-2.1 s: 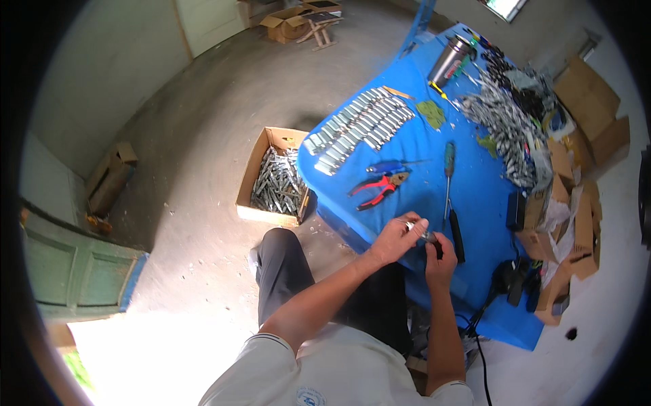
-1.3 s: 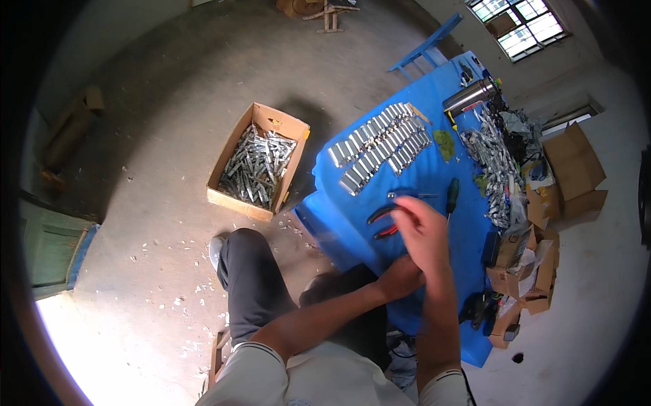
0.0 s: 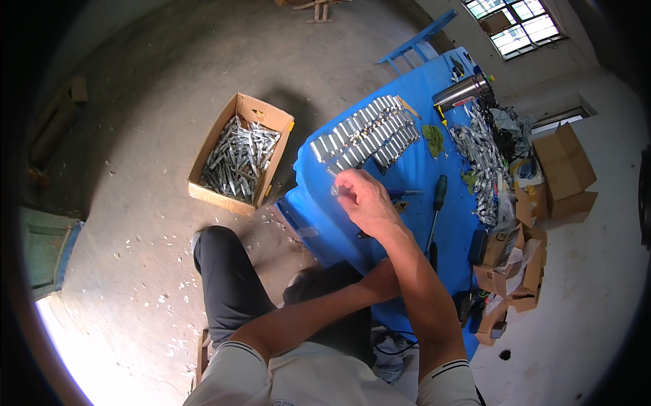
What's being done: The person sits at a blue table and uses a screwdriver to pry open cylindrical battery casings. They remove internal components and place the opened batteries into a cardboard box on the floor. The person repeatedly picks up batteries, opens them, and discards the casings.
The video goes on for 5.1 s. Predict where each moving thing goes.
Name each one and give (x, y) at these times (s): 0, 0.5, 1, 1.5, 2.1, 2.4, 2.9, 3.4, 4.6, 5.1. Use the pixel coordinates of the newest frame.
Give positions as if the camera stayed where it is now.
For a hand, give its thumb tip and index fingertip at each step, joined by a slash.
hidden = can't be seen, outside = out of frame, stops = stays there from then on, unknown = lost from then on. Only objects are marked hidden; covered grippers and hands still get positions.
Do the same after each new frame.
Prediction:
silver pen-shaped battery casing: hidden hidden (403, 254) (403, 256) (402, 257) (409, 255) (412, 262) (420, 258) stops
left hand: (414, 276)/(415, 269) (415, 273)/(413, 266) (396, 235)/(397, 247) (399, 237)/(398, 246) (401, 244)/(397, 252) (390, 231)/(396, 247) (405, 256)/(397, 261) (407, 269)/(397, 271) (413, 277)/(400, 278) (409, 283)/(398, 283)
right hand: (343, 196)/(341, 183) (415, 207)/(413, 198) (430, 271)/(422, 260) (418, 271)/(418, 262) (419, 268)/(416, 261) (428, 263)/(425, 258) (434, 262)/(431, 256) (444, 246)/(439, 241) (441, 247)/(432, 245) (435, 240)/(426, 241)

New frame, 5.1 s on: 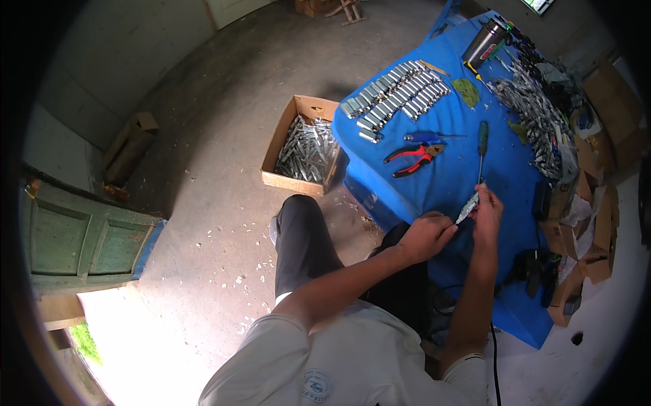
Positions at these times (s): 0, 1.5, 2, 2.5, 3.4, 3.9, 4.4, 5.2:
silver pen-shaped battery casing: (469, 207) (463, 208) (459, 217) (450, 216) (443, 223) (438, 218) (446, 215) (460, 217)
left hand: (456, 228)/(446, 230) (455, 225)/(444, 229) (454, 228)/(441, 231) (445, 225)/(432, 229) (433, 231)/(419, 232) (432, 223)/(422, 229) (444, 219)/(421, 224) (451, 220)/(432, 220)
right hand: (482, 184)/(475, 189) (474, 198)/(475, 194) (473, 208)/(476, 205) (462, 207)/(467, 206) (460, 214)/(464, 217) (455, 208)/(458, 209) (462, 211)/(463, 211) (473, 220)/(469, 220)

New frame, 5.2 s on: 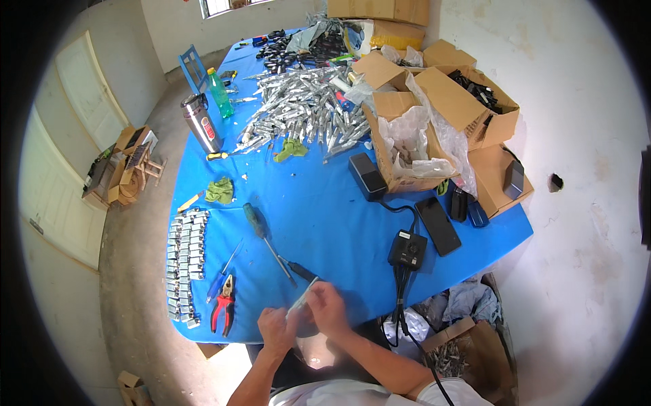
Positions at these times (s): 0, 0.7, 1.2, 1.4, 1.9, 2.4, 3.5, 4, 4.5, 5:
silver pen-shaped battery casing: (300, 299) (298, 295) (300, 291) (299, 296) (297, 296) (299, 299) (315, 313) stops
black-handled screwdriver: (303, 272) (303, 272) (303, 272) (303, 272) (303, 272) (314, 267) (355, 325) (356, 328) (342, 333) (340, 328)
left hand: (296, 309)/(285, 323) (295, 306)/(288, 320) (290, 306)/(289, 319) (294, 308)/(287, 321) (298, 308)/(288, 321) (301, 309)/(288, 322) (311, 322)/(297, 321) stops
right hand: (308, 293)/(310, 291) (308, 288)/(308, 283) (312, 283)/(303, 285) (315, 283)/(303, 285) (329, 272)/(328, 265) (323, 270)/(329, 263) (367, 337)/(362, 322) (370, 338)/(366, 322) (361, 344)/(352, 332) (360, 340)/(351, 328)

